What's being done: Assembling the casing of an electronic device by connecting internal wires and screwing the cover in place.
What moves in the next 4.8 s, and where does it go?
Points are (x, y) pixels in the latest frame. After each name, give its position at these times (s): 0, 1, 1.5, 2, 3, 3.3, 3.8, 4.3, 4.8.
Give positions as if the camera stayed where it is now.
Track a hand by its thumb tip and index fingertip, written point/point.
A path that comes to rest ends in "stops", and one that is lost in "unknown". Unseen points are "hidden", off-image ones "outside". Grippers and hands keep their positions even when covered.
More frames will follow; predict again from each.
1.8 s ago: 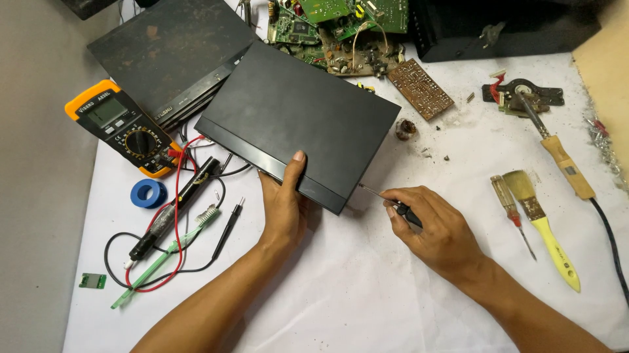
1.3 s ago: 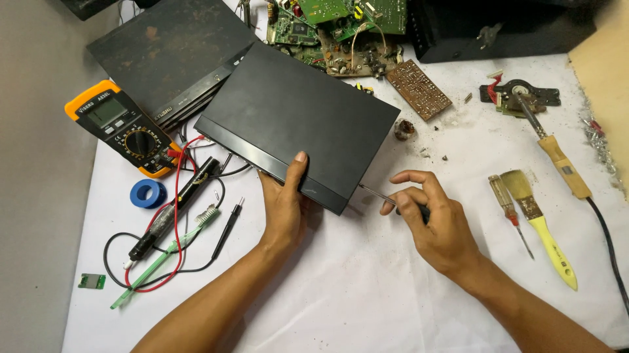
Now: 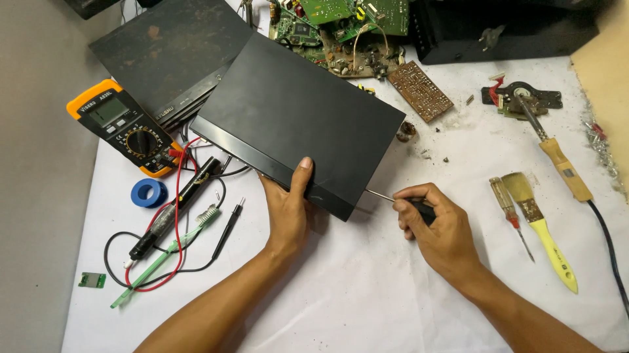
black DVD player: (298, 126) (300, 124) (296, 125) (300, 123) (281, 161) (274, 192) (299, 175) (329, 126) (315, 134)
black-handled screwdriver: (403, 204) (403, 209) (400, 206) (403, 210) (467, 167) (414, 211) (398, 217) (411, 190) (398, 210)
left hand: (308, 159)/(276, 144) (311, 162)/(279, 144) (313, 160)/(281, 143) (314, 162)/(281, 144) (223, 171)/(223, 107) (239, 165)/(275, 140) (283, 145)/(296, 100) (300, 205)/(297, 205) (316, 170)/(289, 157)
right hand: (398, 202)/(396, 201) (411, 196)/(396, 208) (403, 199)/(388, 205) (399, 207)/(390, 206) (468, 175)/(460, 159) (403, 212)/(387, 171) (375, 223)/(371, 181) (392, 186)/(388, 178) (380, 205)/(375, 193)

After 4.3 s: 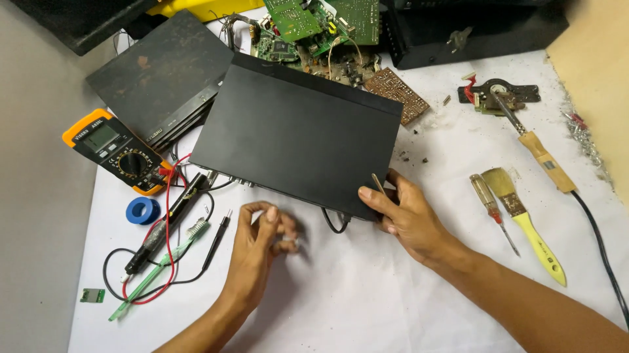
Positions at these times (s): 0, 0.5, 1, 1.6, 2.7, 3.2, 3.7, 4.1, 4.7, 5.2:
black DVD player: (300, 135) (286, 143) (283, 147) (286, 146) stops
black-handled screwdriver: (382, 190) (372, 210) (448, 161) (424, 176) (410, 167) (410, 170) (405, 175) (405, 174) (409, 169) (414, 171)
small screw: hidden hidden (424, 155) (385, 166) (375, 161) (374, 159) (372, 158) (371, 160) (373, 160) (376, 160)
left hand: (272, 211)/(274, 211) (287, 177)/(264, 166) (265, 168)/(263, 162) (273, 170)/(265, 162) (281, 171)/(267, 161) (282, 172)/(264, 161) (284, 172)/(264, 160) (283, 172)/(262, 159) (285, 171)/(263, 158) (275, 167)/(268, 158)
right hand: (362, 188)/(362, 181) (351, 206)/(352, 196) (432, 160)/(431, 150) (387, 168)/(390, 160) (379, 158)/(381, 156) (380, 162)/(382, 159) (377, 159)/(378, 154) (377, 160)/(377, 157) (378, 162)/(382, 159) (379, 162)/(384, 160)

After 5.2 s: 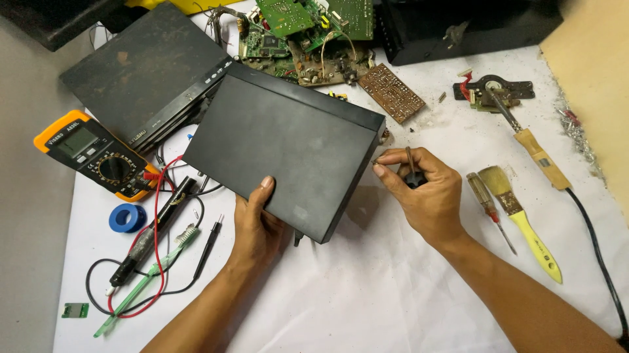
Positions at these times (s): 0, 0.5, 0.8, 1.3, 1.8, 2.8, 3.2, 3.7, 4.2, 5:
black DVD player: (284, 150) (284, 153) (284, 152) (282, 150) (275, 148) stops
black-handled screwdriver: (414, 174) (416, 187) (407, 184) (403, 172) (398, 158) (389, 160) (390, 160) (392, 158) (389, 158) (370, 208)
small screw: (374, 163) (371, 175) (362, 173) (363, 161) (362, 149) (358, 148) (358, 150) (360, 147) (359, 147) (337, 206)
left hand: (269, 172)/(261, 162) (245, 179)/(263, 167) (247, 180)/(267, 168) (262, 169)/(261, 162) (264, 167)/(253, 162) (267, 163)/(247, 160) (268, 165)/(248, 161) (269, 164)/(247, 161) (269, 163)/(251, 161) (261, 161)/(246, 159)
right hand: (378, 165)/(383, 163) (374, 178)/(379, 174) (367, 176)/(373, 171) (370, 160)/(370, 159) (363, 152)/(369, 147) (359, 149)/(364, 148) (364, 152)/(368, 142) (363, 148)/(366, 147) (360, 145)/(364, 150) (344, 203)/(341, 201)

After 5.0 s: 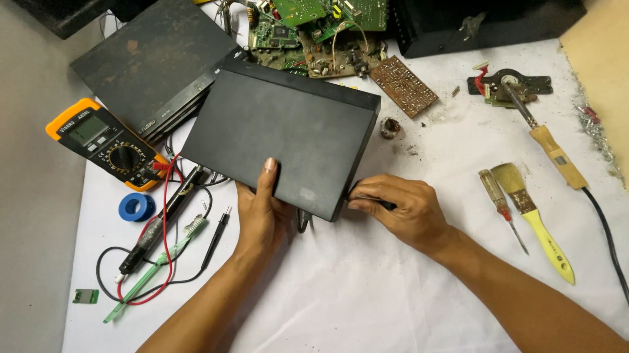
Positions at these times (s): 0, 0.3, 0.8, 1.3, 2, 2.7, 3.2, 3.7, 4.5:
black-handled screwdriver: (380, 203) (379, 205) (381, 202) (383, 192) (377, 203) (375, 206) (389, 196) (389, 218) (386, 217)
right hand: (354, 197)/(351, 196) (350, 200)/(348, 198) (353, 194)/(350, 193) (354, 193)/(355, 189) (353, 193)/(352, 187) (353, 198)/(351, 191) (365, 186)/(362, 182) (378, 208)/(364, 195) (373, 208)/(360, 193)

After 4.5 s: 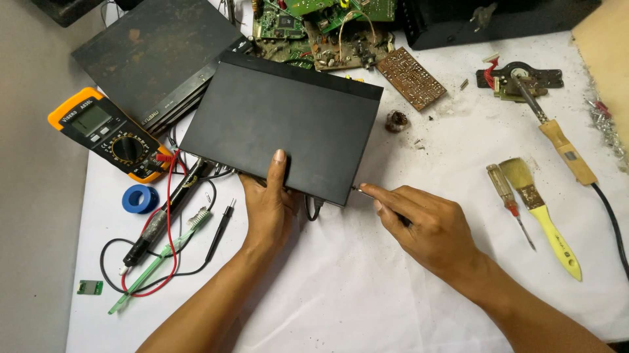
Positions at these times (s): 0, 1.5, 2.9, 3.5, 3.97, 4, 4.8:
right hand: (380, 201)/(367, 186) (387, 208)/(372, 184) (397, 193)/(383, 203) (387, 208)/(382, 197) (389, 203)/(366, 207) (390, 200)/(365, 207) (376, 216)/(378, 196)

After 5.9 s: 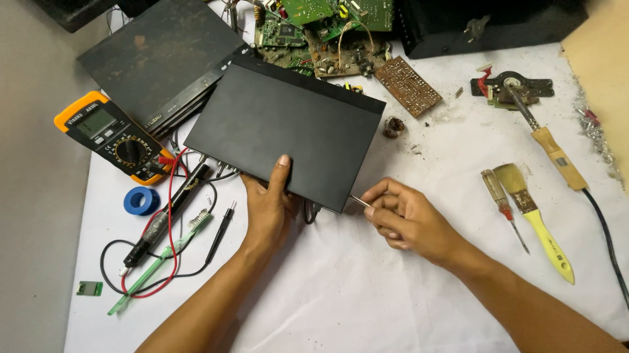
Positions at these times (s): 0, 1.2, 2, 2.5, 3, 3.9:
black-handled screwdriver: (374, 208) (388, 213) (403, 209) (439, 157) (433, 158) (408, 176)
small screw: hidden hidden hidden (414, 151) (410, 150) (370, 164)
left hand: (291, 149)/(263, 145) (297, 165)/(265, 151) (286, 156)/(265, 147) (260, 165)/(258, 149) stops
right hand: (369, 215)/(363, 204) (369, 213)/(365, 203) (385, 210)/(379, 214) (428, 154)/(429, 145) (421, 152)/(420, 145) (374, 163)/(378, 159)

